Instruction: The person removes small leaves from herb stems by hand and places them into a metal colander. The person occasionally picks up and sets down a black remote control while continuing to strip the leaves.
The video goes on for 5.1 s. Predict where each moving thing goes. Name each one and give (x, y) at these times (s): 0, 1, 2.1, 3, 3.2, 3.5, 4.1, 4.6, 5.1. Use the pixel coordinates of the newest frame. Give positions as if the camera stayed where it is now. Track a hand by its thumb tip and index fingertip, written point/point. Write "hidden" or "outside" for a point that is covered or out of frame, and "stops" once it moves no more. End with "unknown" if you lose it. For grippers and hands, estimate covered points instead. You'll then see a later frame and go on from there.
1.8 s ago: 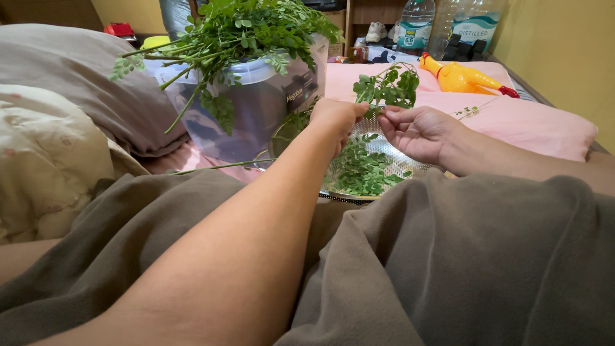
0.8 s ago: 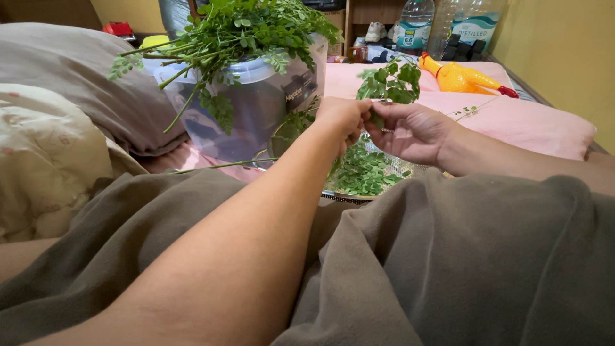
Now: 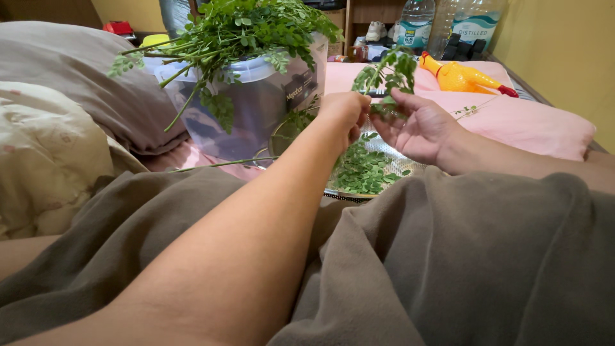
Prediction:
green herb stem: (384, 85) (388, 96) (383, 84) (387, 84) (387, 84) (388, 83) (386, 86) (388, 80) (386, 86)
left hand: (369, 98)/(366, 105) (387, 100)/(388, 109) (382, 50)/(382, 60) (367, 62)/(376, 72) (372, 64)/(380, 75) (380, 63)/(385, 72) (384, 69)/(392, 76) (391, 74)/(397, 79) (392, 84)/(392, 89)
right hand: (396, 90)/(386, 102) (408, 66)/(401, 73) (440, 32)/(399, 53) (465, 53)/(414, 72) (468, 53)/(416, 70) (471, 59)/(421, 71) (464, 61)/(421, 70) (451, 59)/(418, 67) (447, 60)/(415, 70)

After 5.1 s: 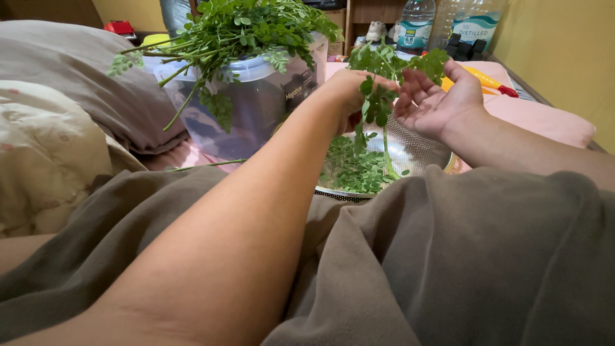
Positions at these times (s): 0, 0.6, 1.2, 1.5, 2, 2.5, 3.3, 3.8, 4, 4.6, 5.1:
green herb stem: (386, 86) (386, 91) (385, 99) (384, 90) (374, 96) (375, 100) (395, 97) (386, 98) (387, 99) (399, 101) (408, 107)
left hand: (392, 85)/(392, 89) (394, 92)/(395, 94) (395, 104)/(389, 105) (385, 101)/(382, 100) (376, 93)/(375, 95) (385, 95)/(376, 100) (395, 108)/(392, 109) (380, 101)/(380, 109) (364, 91)/(364, 96) (348, 103)/(346, 102) (338, 105)/(339, 105)
right hand: (448, 60)/(415, 70) (440, 51)/(409, 70) (409, 70)/(407, 77) (423, 66)/(413, 80) (385, 76)/(380, 90) (383, 87)/(381, 94) (401, 84)/(395, 94) (393, 91)/(388, 94) (392, 93)/(388, 99) (405, 91)/(401, 95) (415, 97)/(412, 101)

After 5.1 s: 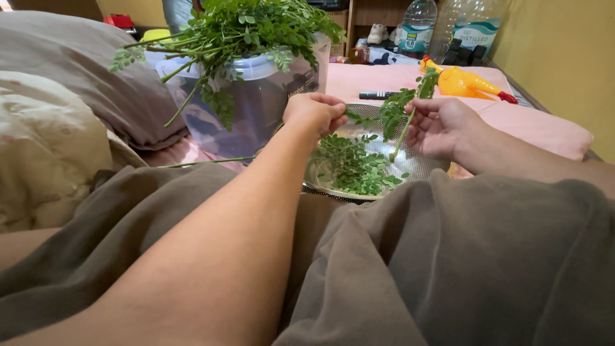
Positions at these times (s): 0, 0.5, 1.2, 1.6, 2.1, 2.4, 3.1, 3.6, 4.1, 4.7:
green herb stem: (411, 111) (405, 109) (383, 95) (386, 99) (395, 100) (385, 90) (342, 89) (313, 115) (230, 158) (230, 158)
small leafy herb sprigs: hidden hidden hidden hidden hidden hidden (414, 68) (437, 97) (406, 98) (384, 80)
left hand: (341, 107)/(342, 107) (363, 123)/(348, 113) (385, 103)/(378, 104) (386, 111)/(376, 109) (393, 119)/(376, 109) (379, 75)/(381, 88) (363, 86)/(354, 87) (313, 124)/(294, 108) (396, 102)/(377, 106) (360, 84)/(359, 88)
right hand: (419, 101)/(415, 105) (411, 99)/(406, 103) (398, 78)/(393, 83) (406, 71)/(399, 75) (411, 72)/(404, 79) (393, 78)/(394, 82) (378, 87)/(389, 88) (397, 100)/(395, 103) (370, 127)/(367, 124) (391, 121)/(379, 115)

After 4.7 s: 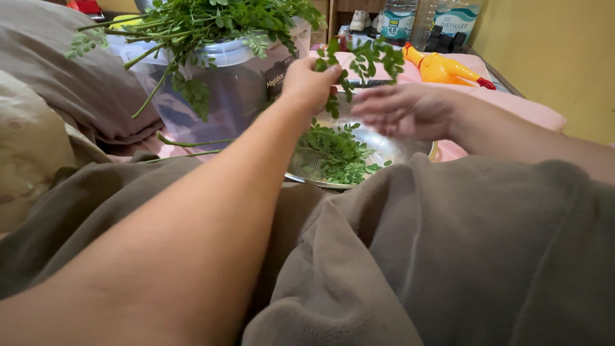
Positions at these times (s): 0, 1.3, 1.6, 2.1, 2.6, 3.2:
small leafy herb sprigs: (363, 62) (387, 83) (385, 84) (389, 99) (369, 103) (364, 93)
left hand: (339, 67)/(339, 71) (349, 109)/(345, 119) (345, 112)/(340, 121) (390, 75)/(388, 73) (389, 70)/(389, 81) (368, 54)/(377, 81)
right hand: (371, 104)/(359, 99) (406, 69)/(396, 64) (406, 68)/(396, 62) (397, 61)/(388, 52) (390, 63)/(382, 48) (386, 66)/(386, 38)

